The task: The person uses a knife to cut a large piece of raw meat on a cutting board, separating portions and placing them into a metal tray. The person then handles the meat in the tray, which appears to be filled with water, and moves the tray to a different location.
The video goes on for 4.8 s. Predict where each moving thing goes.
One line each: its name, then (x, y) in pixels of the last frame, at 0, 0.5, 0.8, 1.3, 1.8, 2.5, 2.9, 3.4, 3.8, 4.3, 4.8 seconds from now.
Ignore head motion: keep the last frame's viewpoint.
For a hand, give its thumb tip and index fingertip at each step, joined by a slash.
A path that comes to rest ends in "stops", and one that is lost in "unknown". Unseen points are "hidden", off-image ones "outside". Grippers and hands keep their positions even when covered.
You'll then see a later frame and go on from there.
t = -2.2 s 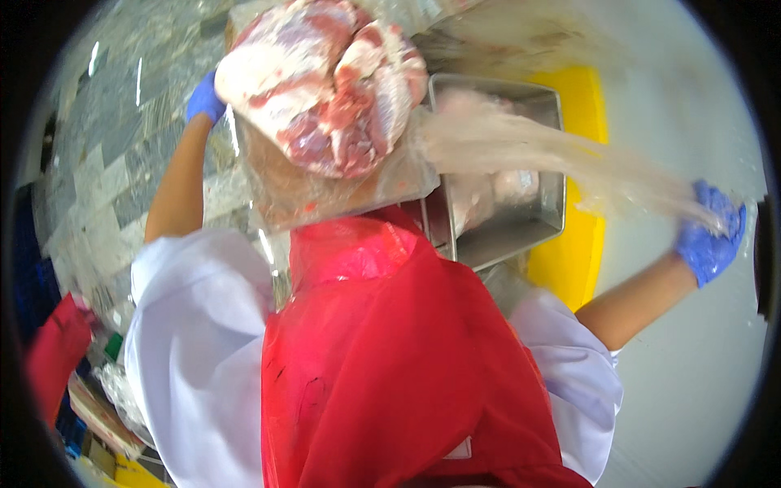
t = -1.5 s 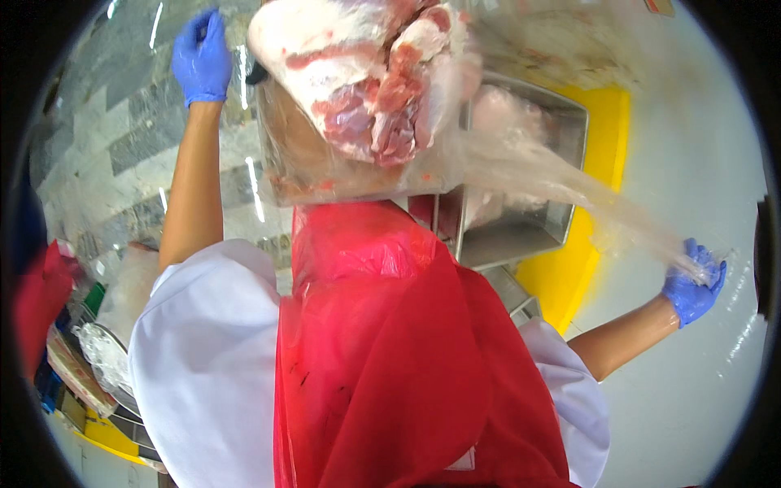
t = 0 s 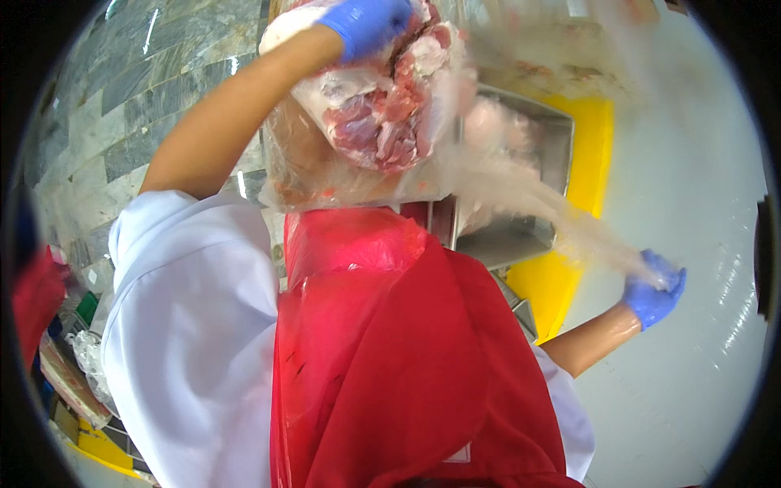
large raw pork leg with exposed red meat: (372, 88) (389, 88) (389, 88) (389, 88) (389, 88) (389, 88) (389, 88) (389, 88) (389, 88) (389, 88) (376, 73)
clear plastic wrap: (549, 210) (554, 210) (578, 254) (581, 281) (593, 253) (211, 456) outside (153, 420) hidden hidden hidden
left hand: (408, 28)/(406, 22) (485, 162)/(480, 154) (495, 201)/(525, 163) (515, 206)/(517, 200) (589, 374)/(605, 378) (232, 431)/(199, 437) outside (154, 437)/(152, 439) (163, 333)/(162, 326) (249, 215)/(258, 200) (259, 14)/(268, 7)
right hand: (683, 269)/(668, 286) (695, 263)/(678, 281) (680, 319)/(665, 329) (655, 335)/(647, 336) (436, 201)/(443, 170) (200, 472)/(181, 466) (180, 481)/(176, 472) (148, 456)/(157, 460) (159, 455)/(180, 470) (482, 242)/(452, 233) (456, 150)/(436, 135)

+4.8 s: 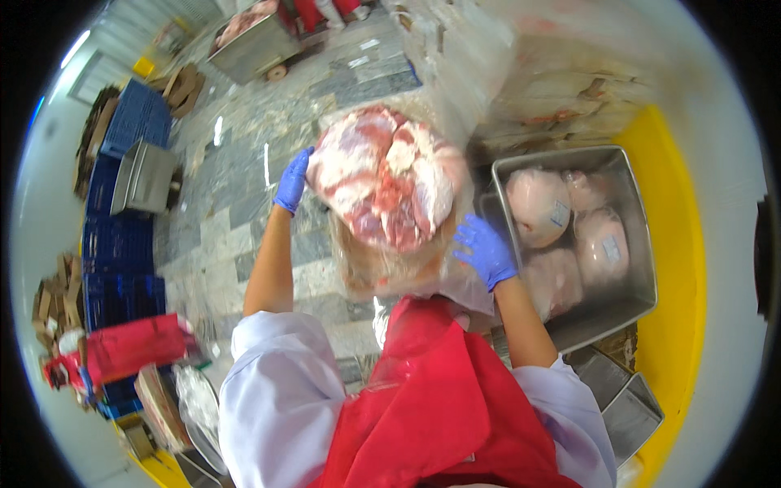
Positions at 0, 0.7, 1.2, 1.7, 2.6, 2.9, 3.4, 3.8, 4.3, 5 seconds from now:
large raw pork leg with exposed red meat: (387, 177) (405, 222) (407, 236) (405, 208) (494, 335) hidden hidden hidden hidden hidden
pale skin-on pork leg: (553, 282) (553, 282) (553, 282) (553, 282) (553, 282) (553, 282) (437, 208) (431, 205) (421, 171) (435, 164)
clear plastic wrap: (553, 282) (553, 282) (553, 282) (553, 282) (553, 282) (553, 282) (437, 208) (429, 207) (411, 173) (437, 148)
left hand: (302, 155)/(312, 149) (352, 155)/(375, 164) (344, 209)/(359, 219) (350, 174)/(362, 182) (430, 242)/(438, 242) (396, 162)/(395, 163) (411, 159)/(417, 150) (415, 192)/(417, 198) (392, 78)/(389, 85) (404, 124)/(404, 115)
right hand: (480, 222)/(465, 216) (499, 219)/(482, 212) (493, 223)/(478, 218) (491, 221)/(479, 210) (497, 335)/(495, 318) (500, 218)/(490, 211) (469, 211)/(461, 210) (438, 181)/(445, 188) (412, 156)/(415, 158) (421, 67)/(424, 80)

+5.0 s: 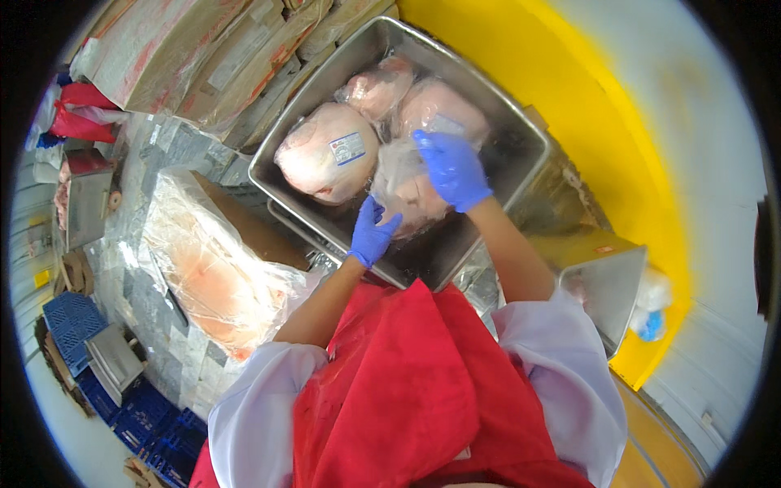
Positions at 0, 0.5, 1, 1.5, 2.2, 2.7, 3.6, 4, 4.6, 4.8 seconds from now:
pale skin-on pork leg: (412, 195) (432, 201) (419, 185) (426, 177) (419, 197) (413, 179) (414, 188) (427, 209) (414, 208) (423, 214)
clear plastic wrap: (403, 173) (433, 184) (471, 171) (489, 169) (466, 202) (558, 290) (493, 198) (417, 230) (472, 229) (497, 203)
left hand: (396, 211)/(380, 190) (395, 206)/(385, 194) (475, 226)/(466, 211) (439, 251)/(427, 259) (320, 180)/(328, 174) (448, 237)/(467, 208) (514, 224)/(497, 237) (416, 224)/(435, 189) (377, 253)/(372, 252) (422, 221)/(410, 222)
right hand: (417, 140)/(420, 153) (481, 158)/(479, 166) (523, 124)/(529, 144) (603, 147)/(605, 167) (668, 230)/(665, 254) (705, 388)/(685, 414) (437, 230)/(449, 201) (428, 262)/(430, 252) (512, 231)/(513, 226) (560, 193)/(539, 184)

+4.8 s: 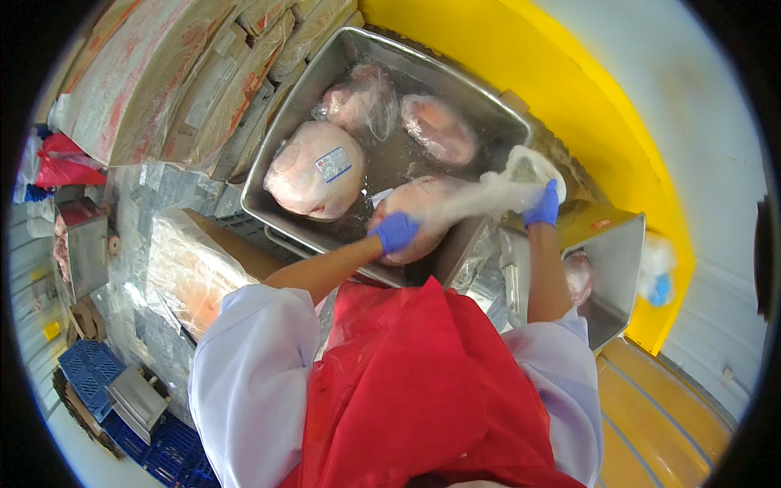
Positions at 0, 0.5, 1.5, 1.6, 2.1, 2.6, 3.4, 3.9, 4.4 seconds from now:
pale skin-on pork leg: (417, 217) (416, 191) (425, 197) (407, 180) stops
clear plastic wrap: (488, 195) (506, 253) (576, 328) (563, 311) (572, 132) (366, 199) (336, 411) outside hidden
left hand: (416, 225)/(406, 228) (402, 270)/(392, 268) (433, 260)/(424, 258) (457, 220)/(452, 226) (442, 59)/(469, 45) (339, 206)/(363, 182) (338, 430)/(332, 418) outside (346, 358)/(350, 345)
right hand: (549, 177)/(527, 170) (585, 245)/(565, 234) (683, 427)/(687, 410) (670, 369)/(670, 354) (416, 165)/(446, 110) (382, 183)/(353, 167) (361, 273)/(355, 268) (302, 358)/(303, 349) (410, 274)/(410, 262)

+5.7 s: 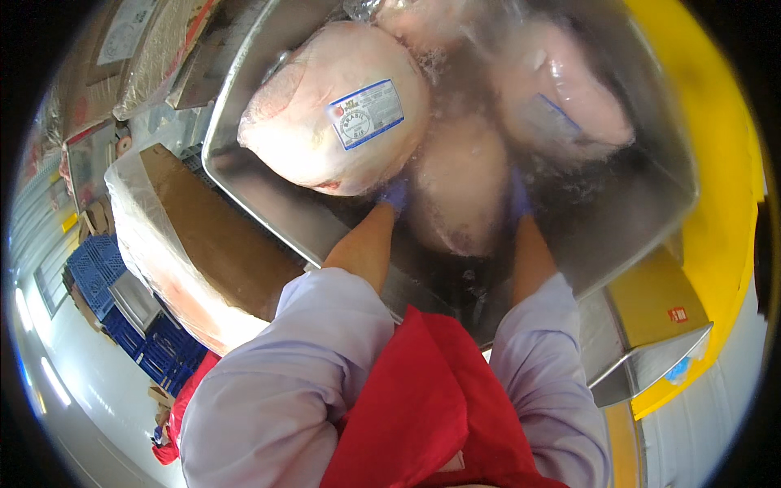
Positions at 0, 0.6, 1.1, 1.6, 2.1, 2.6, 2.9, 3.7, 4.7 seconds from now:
pale skin-on pork leg: (459, 181) (479, 194) (479, 196) (486, 197) (468, 245) (615, 377) (642, 386) hidden hidden
large wrapped pork leg with blue label: (336, 110) (336, 110) (336, 110) (336, 110) (336, 110) (336, 110) (336, 110) (341, 110) (430, 133)
left hand: (395, 166)/(400, 166) (412, 172)/(432, 177) (415, 189)/(440, 187) (422, 172)/(440, 160) (334, 206)/(368, 190) (655, 383)/(663, 338) (606, 392)/(603, 376) (372, 202)/(346, 177) (422, 126)/(396, 117)
right hand: (519, 165)/(502, 170) (529, 156)/(523, 152) (530, 161)/(524, 168) (546, 158)/(532, 149) (573, 247)/(530, 220) (612, 409)/(620, 392) (595, 420)/(599, 403) (596, 214)/(608, 215) (603, 237)/(620, 245)

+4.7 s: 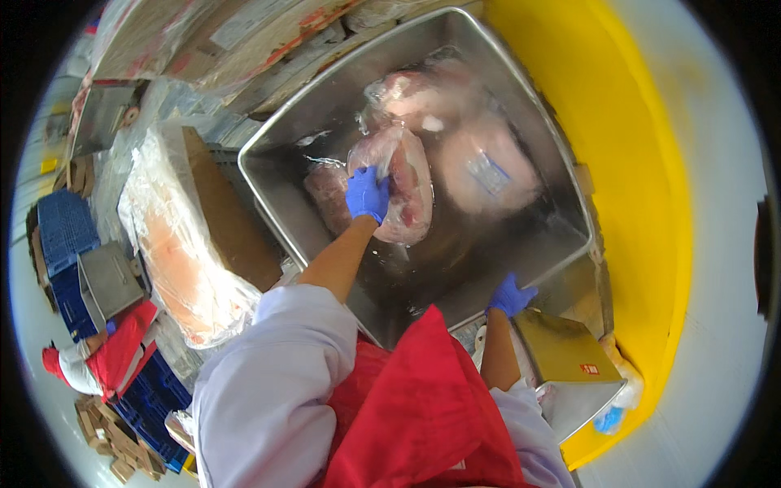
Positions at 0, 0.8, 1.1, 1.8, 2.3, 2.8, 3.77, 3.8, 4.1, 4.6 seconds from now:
large wrapped pork leg with blue label: (393, 185) (417, 210) (420, 249) (416, 234) (413, 246) (404, 250) (405, 255) (405, 252) (399, 242) (393, 244)
left hand: (389, 178)/(373, 169) (414, 224)/(396, 229) (392, 263)/(368, 260) (399, 227)/(398, 215) (432, 226)/(421, 221) (433, 182)/(424, 182) (378, 270)/(379, 269) (369, 262)/(368, 263) (347, 287)/(346, 284) (369, 292)/(361, 284)
right hand: (515, 274)/(532, 283) (509, 265)/(523, 275) (514, 264)/(545, 278) (468, 235)/(465, 223) (381, 291)/(379, 290) (332, 277)/(332, 263) (325, 277)/(325, 267) (325, 275)/(325, 266) (389, 289)/(400, 266) (400, 275)/(405, 273)

